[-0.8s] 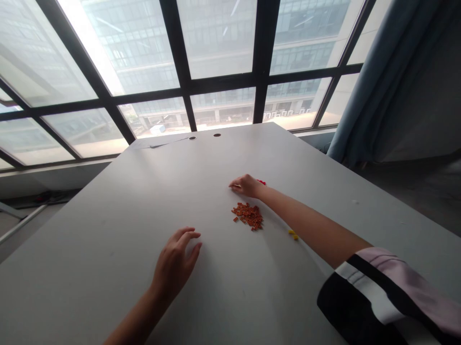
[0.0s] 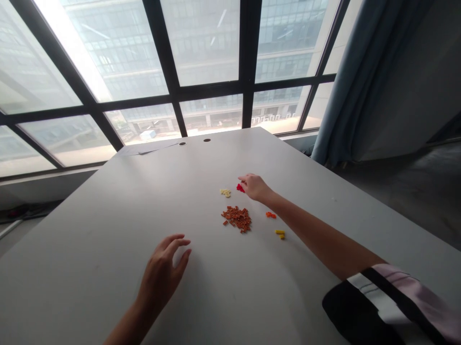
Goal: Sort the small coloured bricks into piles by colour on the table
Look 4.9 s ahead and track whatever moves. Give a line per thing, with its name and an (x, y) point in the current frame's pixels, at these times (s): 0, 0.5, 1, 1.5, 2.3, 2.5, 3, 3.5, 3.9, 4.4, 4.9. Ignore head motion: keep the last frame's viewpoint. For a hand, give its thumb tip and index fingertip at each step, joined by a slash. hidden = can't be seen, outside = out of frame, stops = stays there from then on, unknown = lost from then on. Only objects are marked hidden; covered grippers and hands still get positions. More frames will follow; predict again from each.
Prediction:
bunch of bright yellow bricks: (281, 234) (275, 234) (241, 231) (248, 243) stops
left hand: (187, 250)/(189, 244) (192, 253)/(193, 247) (193, 254)/(195, 250) (229, 239)/(232, 230) (226, 224)/(223, 211) (228, 223)/(225, 211) (218, 216)/(222, 209) (205, 215)/(209, 209) (213, 217)/(218, 212) (211, 217)/(220, 210) (189, 246)/(195, 236)
right hand: (242, 186)/(238, 186) (275, 238)/(272, 236) (242, 236)/(240, 235) (249, 239)/(244, 231) (244, 219)/(241, 213) (246, 213)/(242, 208) (247, 211)/(241, 209) (249, 212)/(243, 209) (249, 214)/(243, 210) (246, 213)/(238, 206) (228, 236)/(219, 226)

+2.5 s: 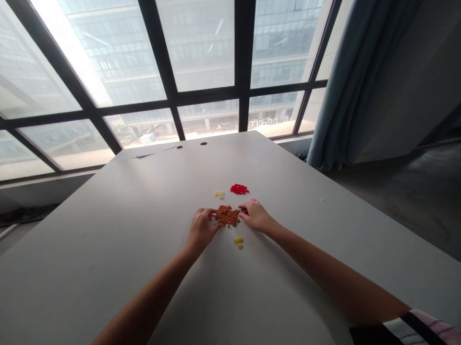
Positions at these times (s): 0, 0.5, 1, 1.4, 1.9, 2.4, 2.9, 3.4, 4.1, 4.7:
left hand: (222, 224)/(219, 212) (212, 217)/(216, 210) (200, 216)/(204, 211) (207, 218)/(213, 213) (206, 218)/(214, 211) (183, 246)/(189, 236) (181, 241)/(178, 224) (181, 245)/(179, 225) (180, 242)/(179, 223) (180, 240)/(178, 223)
right hand: (239, 214)/(236, 209) (240, 212)/(234, 210) (242, 213)/(237, 210) (242, 215)/(237, 211) (239, 213)/(232, 207) (221, 235)/(212, 227) (187, 235)/(190, 220) stops

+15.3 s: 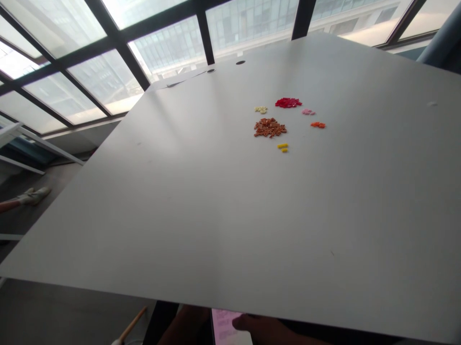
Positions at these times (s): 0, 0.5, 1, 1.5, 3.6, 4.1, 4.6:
left hand: (213, 269)/(208, 285) (221, 270)/(218, 276) unknown
right hand: (233, 322)/(230, 326) (233, 322)/(228, 326) (236, 324)/(229, 326) (242, 328)/(229, 327) (240, 322)/(236, 326) (239, 321)/(234, 327) (235, 307)/(224, 316)

